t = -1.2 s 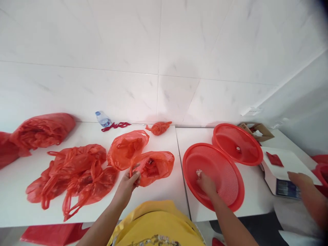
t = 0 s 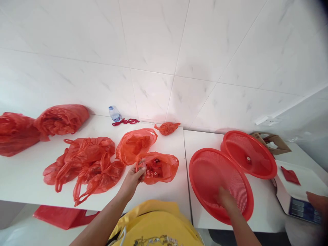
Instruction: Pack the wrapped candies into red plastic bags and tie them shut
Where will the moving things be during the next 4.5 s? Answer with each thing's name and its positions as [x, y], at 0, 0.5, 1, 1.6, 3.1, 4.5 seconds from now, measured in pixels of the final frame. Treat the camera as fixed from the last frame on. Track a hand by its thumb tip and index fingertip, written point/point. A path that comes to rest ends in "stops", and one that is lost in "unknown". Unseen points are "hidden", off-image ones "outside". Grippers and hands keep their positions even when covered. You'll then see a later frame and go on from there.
red plastic bag: [158, 168] [157, 169] [157, 167] [163, 153] [161, 160] [157, 183]
left hand: [146, 167]/[145, 161] [144, 168]/[143, 161] [149, 161]/[149, 155] [145, 144]/[144, 146] [157, 147]/[156, 150] [147, 180]/[153, 177]

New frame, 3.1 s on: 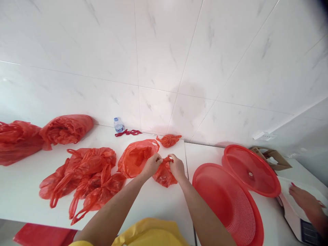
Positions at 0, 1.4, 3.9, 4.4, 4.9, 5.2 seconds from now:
red plastic bag: [165, 173] [159, 199] hidden hidden hidden hidden
red plastic bag: [137, 156] [137, 156] [142, 165] stops
red plastic colander basket: [252, 170] [252, 170] [212, 158] [207, 169] [201, 182] [201, 181]
left hand: [161, 160]/[160, 162] [150, 196]/[156, 192] [134, 172]/[130, 173] unknown
right hand: [170, 162]/[166, 156] [171, 182]/[170, 179] [199, 175]/[202, 167] [193, 182]/[190, 178] [184, 198]/[182, 192] [158, 184]/[154, 177]

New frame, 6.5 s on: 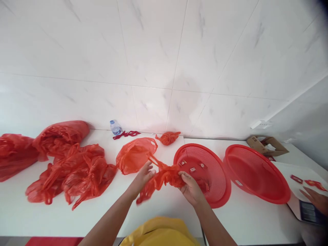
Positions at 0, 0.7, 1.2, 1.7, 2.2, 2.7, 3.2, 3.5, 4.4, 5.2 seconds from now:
red plastic bag: [164, 178] [159, 173] [159, 175] [155, 189] [157, 188] [158, 194] [147, 172] [148, 193] [153, 167] [167, 169]
handful of red wrapped candies: [202, 184] [202, 184] [202, 184] [202, 184] [202, 184] [202, 184] [202, 184] [202, 184] [216, 214] hidden
left hand: [156, 172]/[154, 165] [156, 171]/[155, 174] [135, 174]/[134, 175] [150, 188]/[147, 186] [139, 201]/[149, 181] [151, 183]/[149, 184] [120, 179]/[116, 183] [128, 169]/[125, 174] [130, 157]/[138, 156] [150, 175]/[149, 175]
right hand: [182, 175]/[180, 174] [179, 183]/[177, 181] [184, 176]/[184, 173] [167, 192]/[162, 185] [169, 199]/[163, 181] [169, 194]/[165, 191] [169, 177]/[164, 168] [173, 181]/[168, 178] [214, 214]/[210, 210] unknown

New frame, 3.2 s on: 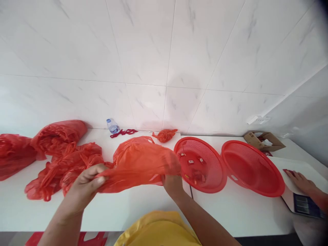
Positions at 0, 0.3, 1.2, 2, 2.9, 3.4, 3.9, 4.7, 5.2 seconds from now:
red plastic bag: [141, 167] [141, 187] [147, 163] [161, 164] [158, 166] stops
handful of red wrapped candies: [198, 176] [198, 176] [210, 207] hidden [158, 163] stops
left hand: [111, 173]/[108, 177] [121, 164]/[119, 169] [124, 153]/[131, 152] [144, 170]/[143, 171] [148, 175]/[148, 168] [149, 174]/[146, 167] [147, 176]/[145, 168] stops
right hand: [163, 172]/[160, 164] [167, 176]/[162, 174] [207, 207]/[204, 204] unknown

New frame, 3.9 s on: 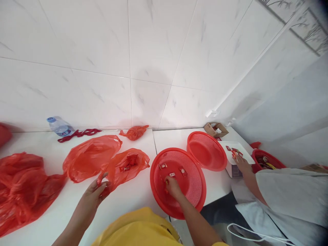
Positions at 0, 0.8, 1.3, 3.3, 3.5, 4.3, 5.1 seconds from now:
red plastic bag: [126, 167] [126, 168] [125, 169] [121, 169] [121, 170] [118, 172] [115, 174]
yellow wrapped candy: hidden hidden hidden hidden [165, 180] [179, 181] [153, 171]
left hand: [109, 182]/[107, 174] [109, 182]/[108, 174] [107, 182]/[106, 174] [109, 182]/[104, 172] [108, 183]/[103, 173] [104, 185]/[103, 175] [99, 186]/[101, 173]
right hand: [168, 185]/[165, 183] [170, 175]/[167, 171] unknown

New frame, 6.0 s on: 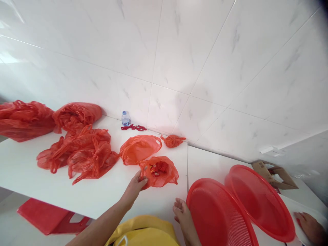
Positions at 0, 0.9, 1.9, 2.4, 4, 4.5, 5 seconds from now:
red plastic bag: [158, 172] [157, 173] [157, 176] [160, 181] [162, 183] [166, 190] [159, 201]
handful of red wrapped candies: [159, 167] [154, 174] [158, 179] [158, 181] [159, 183] [161, 188] hidden
left hand: [149, 177]/[148, 167] [146, 171]/[145, 161] [141, 170]/[141, 166] [143, 175]/[145, 170] [151, 189]/[153, 170] [153, 175]/[155, 178] [161, 174]/[157, 183]
right hand: [173, 206]/[174, 200] [178, 175]/[177, 166] [176, 180]/[176, 167] [179, 189]/[184, 176] [180, 185]/[183, 171] [189, 176]/[182, 172] [163, 180]/[162, 171]

